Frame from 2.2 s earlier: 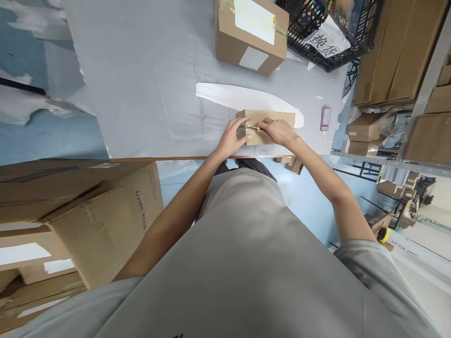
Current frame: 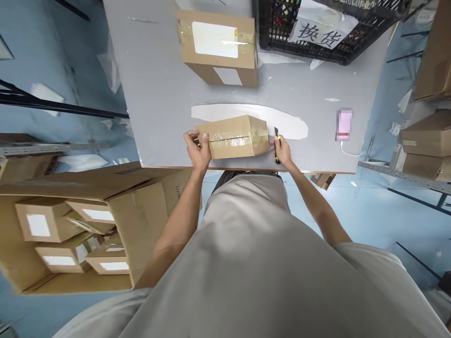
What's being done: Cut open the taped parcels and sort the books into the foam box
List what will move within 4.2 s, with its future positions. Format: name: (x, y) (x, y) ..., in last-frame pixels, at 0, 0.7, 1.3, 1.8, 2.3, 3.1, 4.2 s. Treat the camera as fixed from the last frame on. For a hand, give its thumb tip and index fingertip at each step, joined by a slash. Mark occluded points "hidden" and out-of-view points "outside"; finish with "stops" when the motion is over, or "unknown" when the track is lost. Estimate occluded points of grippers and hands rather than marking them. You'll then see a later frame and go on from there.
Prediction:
small taped cardboard box: (233, 137) (229, 145) (228, 146) (229, 146) (227, 146) (231, 147) (232, 148)
yellow and black utility knife: (277, 146) (261, 142) (215, 160) (213, 161) (212, 159) (211, 158) (209, 168)
right hand: (275, 135)/(271, 140) (252, 140)/(258, 135) (208, 162)/(213, 160) (208, 164)/(214, 160) (207, 162)/(216, 154) (210, 165)/(215, 163) (214, 178)/(217, 181)

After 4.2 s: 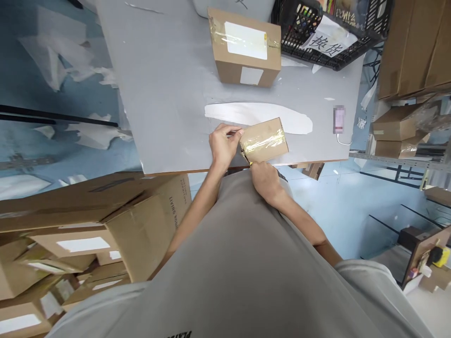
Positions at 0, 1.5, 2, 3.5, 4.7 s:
small taped cardboard box: (264, 141) (259, 136) (261, 137) (244, 143) (255, 137)
yellow and black utility knife: (248, 161) (285, 138) (286, 139) (281, 135) (245, 141)
left hand: (241, 131)/(242, 129) (282, 147)/(282, 134) (282, 152)/(284, 134) (233, 157)/(232, 141) (244, 150)/(237, 129)
right hand: (257, 168)/(254, 172) (287, 144)/(285, 141) (288, 144)/(286, 142) (278, 132)/(273, 136) (243, 143)/(247, 139)

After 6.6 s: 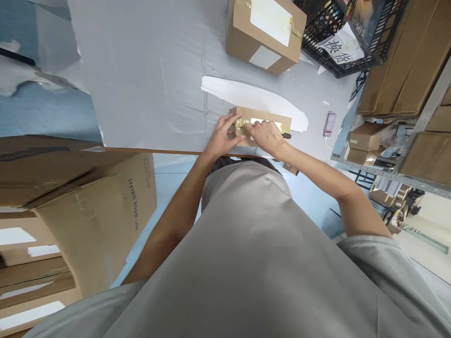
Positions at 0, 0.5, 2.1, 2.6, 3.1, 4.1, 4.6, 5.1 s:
small taped cardboard box: (260, 128) (258, 129) (240, 125) (260, 125) (262, 129) (265, 130) stops
yellow and black utility knife: (271, 133) (297, 137) (281, 136) (292, 129) (287, 143) (247, 135) (246, 139) (245, 142)
left hand: (247, 138)/(240, 115) (247, 133)/(238, 115) (219, 108)/(209, 115) unknown
right hand: (253, 131)/(251, 129) (288, 134)/(279, 134) (282, 130)/(272, 132) (293, 130)/(284, 132) (278, 140)/(276, 134) (247, 138)/(245, 136) unknown

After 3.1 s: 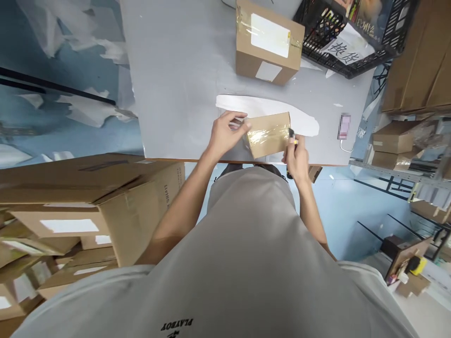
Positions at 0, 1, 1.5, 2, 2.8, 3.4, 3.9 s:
yellow and black utility knife: (291, 146) (242, 139) (245, 143) (247, 146) (320, 138) (315, 136) (305, 132)
left hand: (246, 124)/(246, 117) (250, 128)/(251, 123) (251, 124)/(252, 125) (251, 123)/(253, 124) (287, 142)/(286, 136) (290, 142)/(287, 135) (292, 141)/(288, 134)
right hand: (281, 143)/(281, 138) (252, 144)/(251, 142) unknown

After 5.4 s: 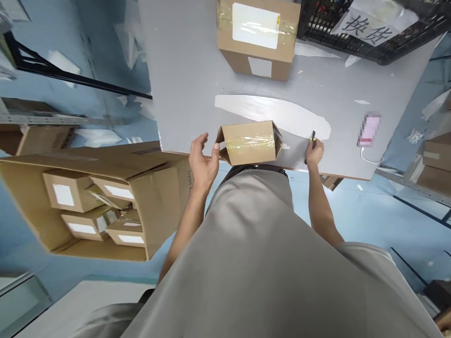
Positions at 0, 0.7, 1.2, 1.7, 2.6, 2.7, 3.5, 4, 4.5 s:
small taped cardboard box: (249, 144) (265, 139) (279, 134) (253, 140) (249, 146) (249, 147) (254, 134) (253, 130) (253, 134)
left hand: (219, 145)/(211, 133) (239, 144)/(242, 135) (246, 127)/(248, 129) (227, 131)/(223, 122) (227, 161)/(226, 143) (227, 164)/(228, 147) (242, 150)/(242, 131) (235, 141)/(233, 130) (228, 146)/(234, 136)
right hand: (313, 143)/(314, 140) (283, 133)/(291, 122) (315, 131)/(312, 129) unknown

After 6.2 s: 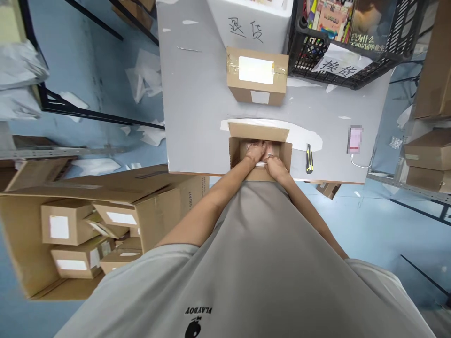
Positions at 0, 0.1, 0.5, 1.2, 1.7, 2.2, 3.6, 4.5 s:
small pink book: hidden hidden hidden (237, 120) (233, 135) (228, 147) (253, 163) (256, 155)
left hand: (260, 151)/(264, 147) (260, 151)/(264, 147) (255, 154)/(257, 156) (231, 124)/(229, 124) (215, 139)/(221, 134) (212, 154)/(217, 146) (252, 170)/(247, 163) (248, 164)/(247, 158)
right hand: (267, 164)/(264, 163) (267, 165)/(264, 164) (269, 164)/(267, 165) (263, 139)/(261, 135) (241, 147)/(249, 146) (236, 158)/(245, 155) (261, 170)/(258, 158) (274, 161)/(270, 144)

